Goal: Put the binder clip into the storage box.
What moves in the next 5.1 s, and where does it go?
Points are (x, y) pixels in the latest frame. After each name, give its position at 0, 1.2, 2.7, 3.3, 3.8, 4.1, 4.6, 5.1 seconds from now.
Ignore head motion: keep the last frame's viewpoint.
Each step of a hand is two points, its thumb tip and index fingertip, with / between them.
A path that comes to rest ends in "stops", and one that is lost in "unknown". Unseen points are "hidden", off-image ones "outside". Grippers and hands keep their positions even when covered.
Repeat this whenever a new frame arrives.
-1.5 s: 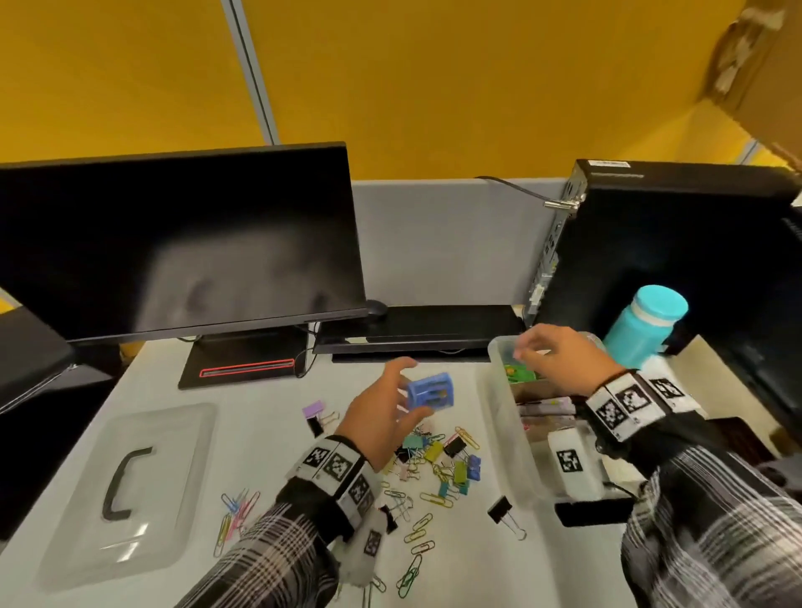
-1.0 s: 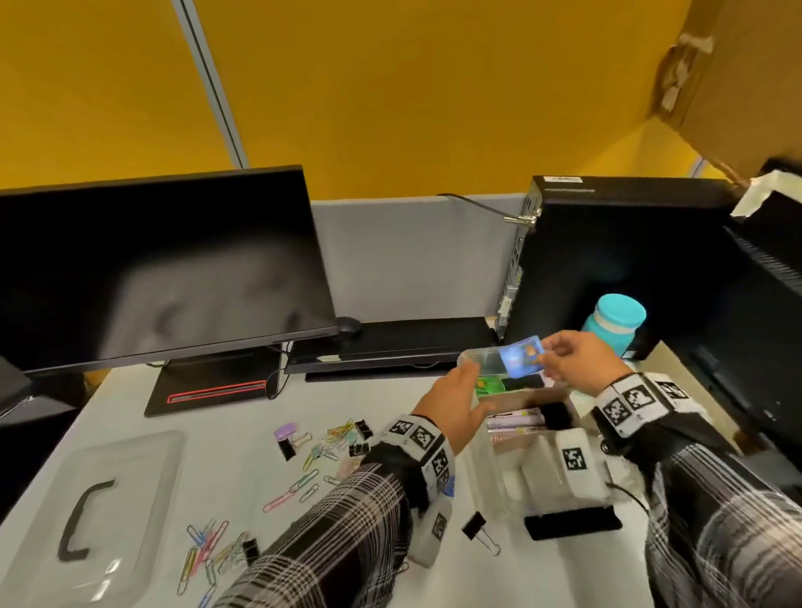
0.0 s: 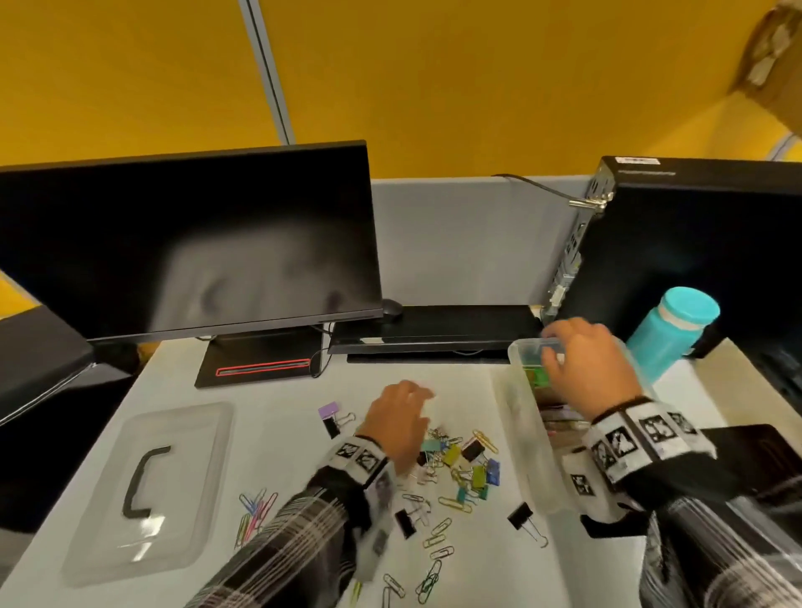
purple binder clip: (328, 410) hidden (314, 417) (321, 421) (296, 444) (281, 459) (300, 451) (322, 441)
small black binder clip: (332, 427) hidden (288, 414) hidden hidden hidden hidden hidden
black binder clip: (406, 412) (406, 412) (406, 412) (419, 424) (462, 397) (467, 425) (431, 443) (586, 417)
left hand: (429, 411)/(436, 388) (320, 442)/(330, 425) (308, 410)/(311, 421) (310, 443)/(333, 417) (299, 433)/(309, 415) (270, 413)/(280, 415) (271, 474)/(306, 447) (328, 447)/(335, 431)
right hand: (547, 342)/(544, 333) (374, 454)/(385, 444) (391, 414)/(406, 401) (405, 419)/(417, 427) (450, 399)/(454, 405) (462, 424)/(463, 438) (430, 434)/(423, 447) (577, 420)/(573, 414)

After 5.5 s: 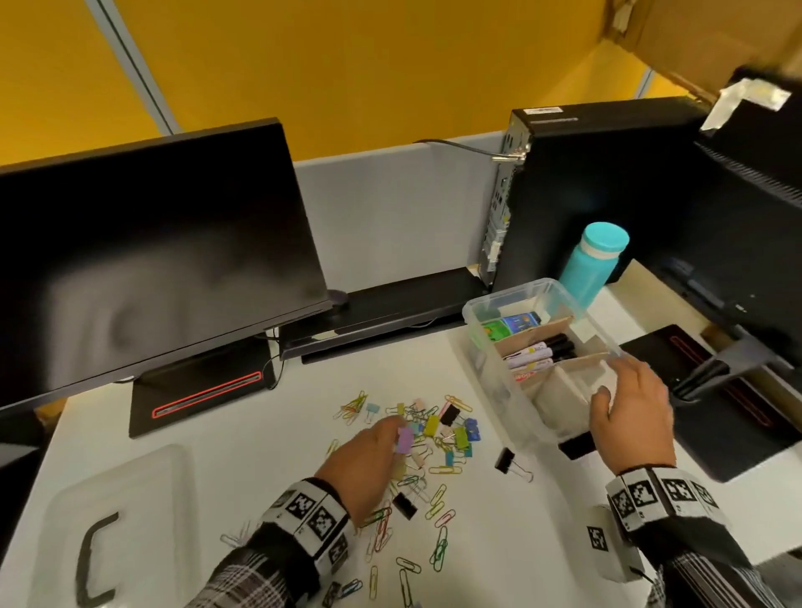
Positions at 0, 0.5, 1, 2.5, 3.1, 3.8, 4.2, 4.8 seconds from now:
bunch of black and lime binder clips: (450, 415) (450, 415) (450, 415) (464, 426) (570, 381) hidden hidden hidden
bunch of mint and black binder clips: (403, 430) (403, 430) hidden (336, 432) (359, 438) (370, 448) (542, 377) (547, 396)
yellow binder clip: (431, 425) (431, 425) (431, 425) (431, 425) (431, 425) (431, 425) (431, 425) (448, 426)
left hand: (404, 445)/(412, 416) (564, 398)/(556, 378) (411, 406)/(406, 388) (345, 423)/(344, 417) (371, 432)/(368, 424) (386, 443)/(382, 436) (553, 380)/(559, 370) (439, 408)/(450, 394)
right hand: (604, 392)/(611, 363) (608, 391)/(620, 363) (520, 446)/(510, 432) (471, 435)/(471, 445) (580, 388)/(585, 396) (585, 369)/(573, 359) (608, 394)/(629, 367) (537, 421)/(528, 390)

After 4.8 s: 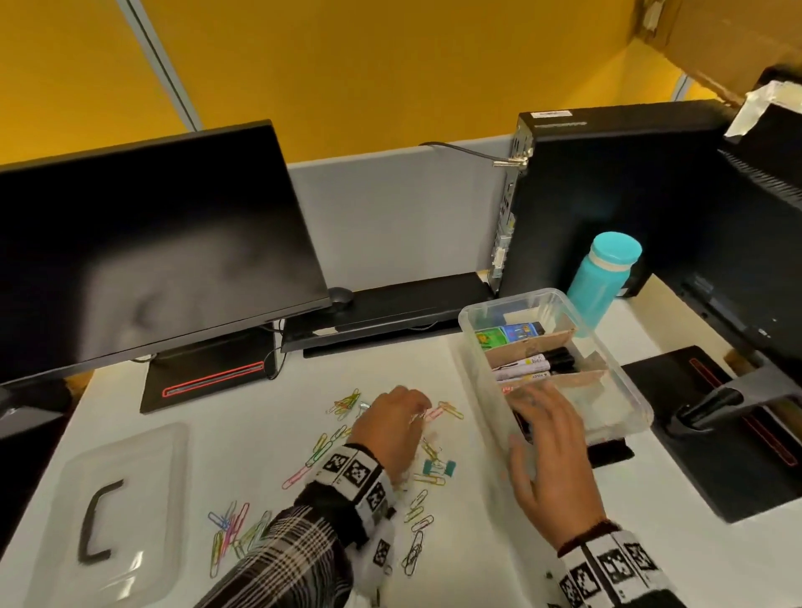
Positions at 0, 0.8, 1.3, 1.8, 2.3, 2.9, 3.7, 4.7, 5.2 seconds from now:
bunch of mint and black binder clips: (531, 410) (540, 434) (540, 434) (540, 434) (540, 434) (540, 434) (540, 434) (540, 434) hidden
yellow binder clip: (433, 431) (458, 435) hidden hidden hidden hidden hidden hidden hidden
teal binder clip: (449, 469) (449, 469) (430, 467) hidden hidden hidden (447, 468) (452, 471) (542, 406)
small blue binder clip: (388, 432) (388, 432) (388, 432) (388, 435) hidden hidden hidden (358, 435) (341, 452)
left hand: (419, 412)/(433, 399) (378, 471)/(385, 446) (349, 425)/(359, 429) (385, 433)/(388, 429) (375, 438)/(380, 436) (376, 435)/(382, 448) (413, 446)/(411, 447) (372, 431)/(368, 440) (356, 446)/(352, 457)
right hand: (511, 434)/(506, 401) (462, 424)/(448, 426) (421, 440)/(427, 430) (430, 441)/(436, 442) (427, 447)/(432, 441) (435, 457)/(443, 451) (434, 460)/(440, 450) (445, 473)/(446, 457) (529, 403)/(543, 397)

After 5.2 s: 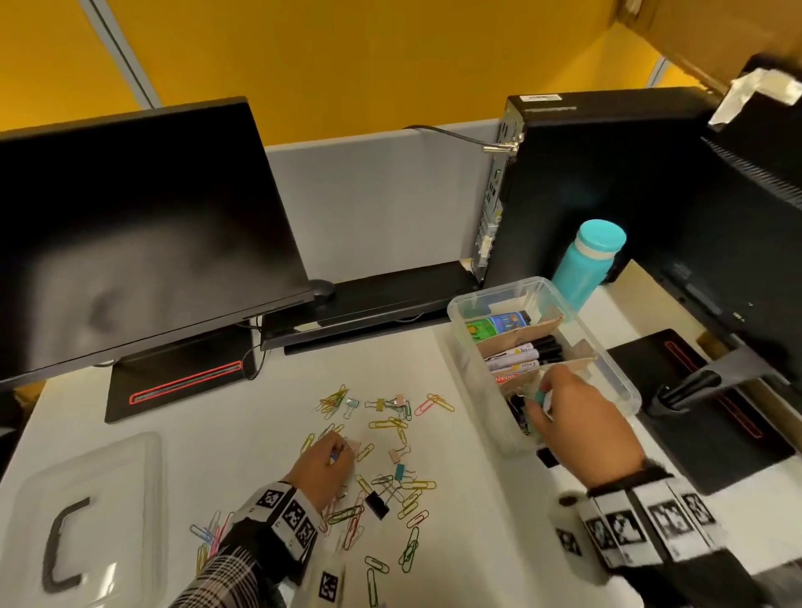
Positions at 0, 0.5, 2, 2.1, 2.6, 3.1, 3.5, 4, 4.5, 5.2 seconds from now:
small blue binder clip: (335, 453) (463, 432) hidden hidden hidden hidden hidden hidden hidden hidden
small olive-yellow binder clip: (380, 405) (380, 405) (380, 405) (380, 405) (381, 403) (376, 404) (376, 421) (376, 446) (362, 416) (358, 443)
left hand: (349, 445)/(346, 457) (479, 428)/(478, 432) (362, 402)/(365, 393) (363, 401)/(367, 393) (373, 385)/(378, 383) (380, 405)/(378, 394) (351, 424)/(353, 431) (398, 443)/(396, 451) (379, 408)/(381, 416) (382, 465)/(380, 450)
right hand: (529, 396)/(542, 389) (594, 398)/(618, 368) (408, 394)/(405, 387) (423, 388)/(413, 389) (400, 396)/(407, 394) (408, 415)/(415, 408) (426, 440)/(421, 422) (426, 449)/(431, 455) (442, 451)/(429, 455) (409, 469)/(410, 467)

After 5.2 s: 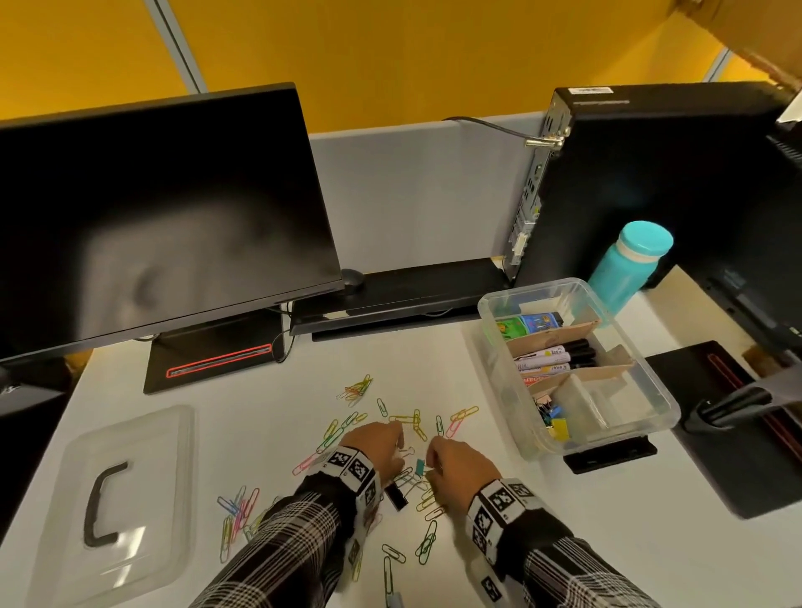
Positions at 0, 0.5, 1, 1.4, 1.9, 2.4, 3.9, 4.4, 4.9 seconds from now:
small teal binder clip: (420, 466) (544, 396) hidden hidden hidden hidden hidden hidden hidden
small olive-yellow binder clip: (378, 432) (375, 452) (441, 452) hidden hidden hidden hidden hidden hidden
pair of small black binder clips: hidden hidden hidden hidden hidden (281, 527) (281, 527) (285, 526) (291, 505)
grey-blue binder clip: (393, 600) (393, 600) (393, 600) (393, 600) (393, 600) (393, 600) (405, 509) (570, 391) hidden
left hand: (401, 456)/(400, 442) (391, 460)/(389, 446) (459, 463)/(458, 444) (563, 398)/(569, 384) (413, 457)/(421, 436) (398, 500)/(401, 471) (272, 541)/(254, 528) (301, 532)/(281, 505) (302, 520)/(293, 490)
right hand: (428, 462)/(429, 461) (543, 410)/(546, 411) (622, 428)/(638, 395) (617, 433)/(649, 398) (471, 504)/(464, 489) (455, 556)/(439, 529) (401, 503)/(396, 470) (555, 391)/(558, 381) (590, 402)/(586, 385)

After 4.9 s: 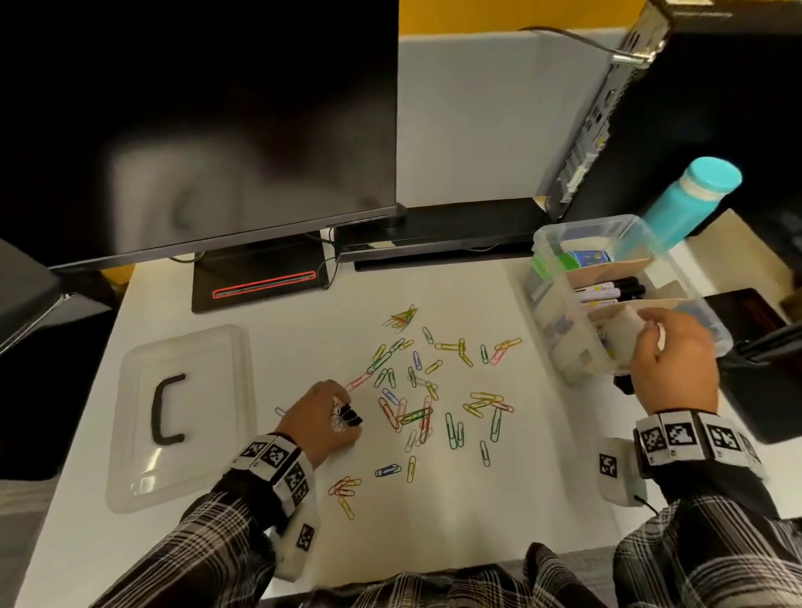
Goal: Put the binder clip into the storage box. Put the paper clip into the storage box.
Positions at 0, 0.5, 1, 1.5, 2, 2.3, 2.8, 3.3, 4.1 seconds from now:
pair of small black binder clips: (350, 415) (592, 329) (623, 345) stops
bunch of colorful paper clips: (416, 396) (416, 396) (416, 396) (401, 405) (405, 403) (405, 403) (408, 401) (421, 391) (412, 398)
left hand: (361, 428)/(351, 402) (598, 341)/(596, 309) (574, 327)/(582, 298) (296, 428)/(285, 415) (336, 460)/(317, 440) (369, 474)/(355, 450) (359, 508)/(346, 482) (402, 408)/(382, 391) (388, 335)/(408, 293)
right hand: (655, 326)/(645, 314) (674, 342)/(707, 321) (657, 342)/(676, 310) (473, 368)/(496, 337) (478, 446)/(509, 379) (439, 451)/(459, 386) (483, 471)/(503, 449) (459, 412)/(482, 397) (429, 330)/(419, 304)

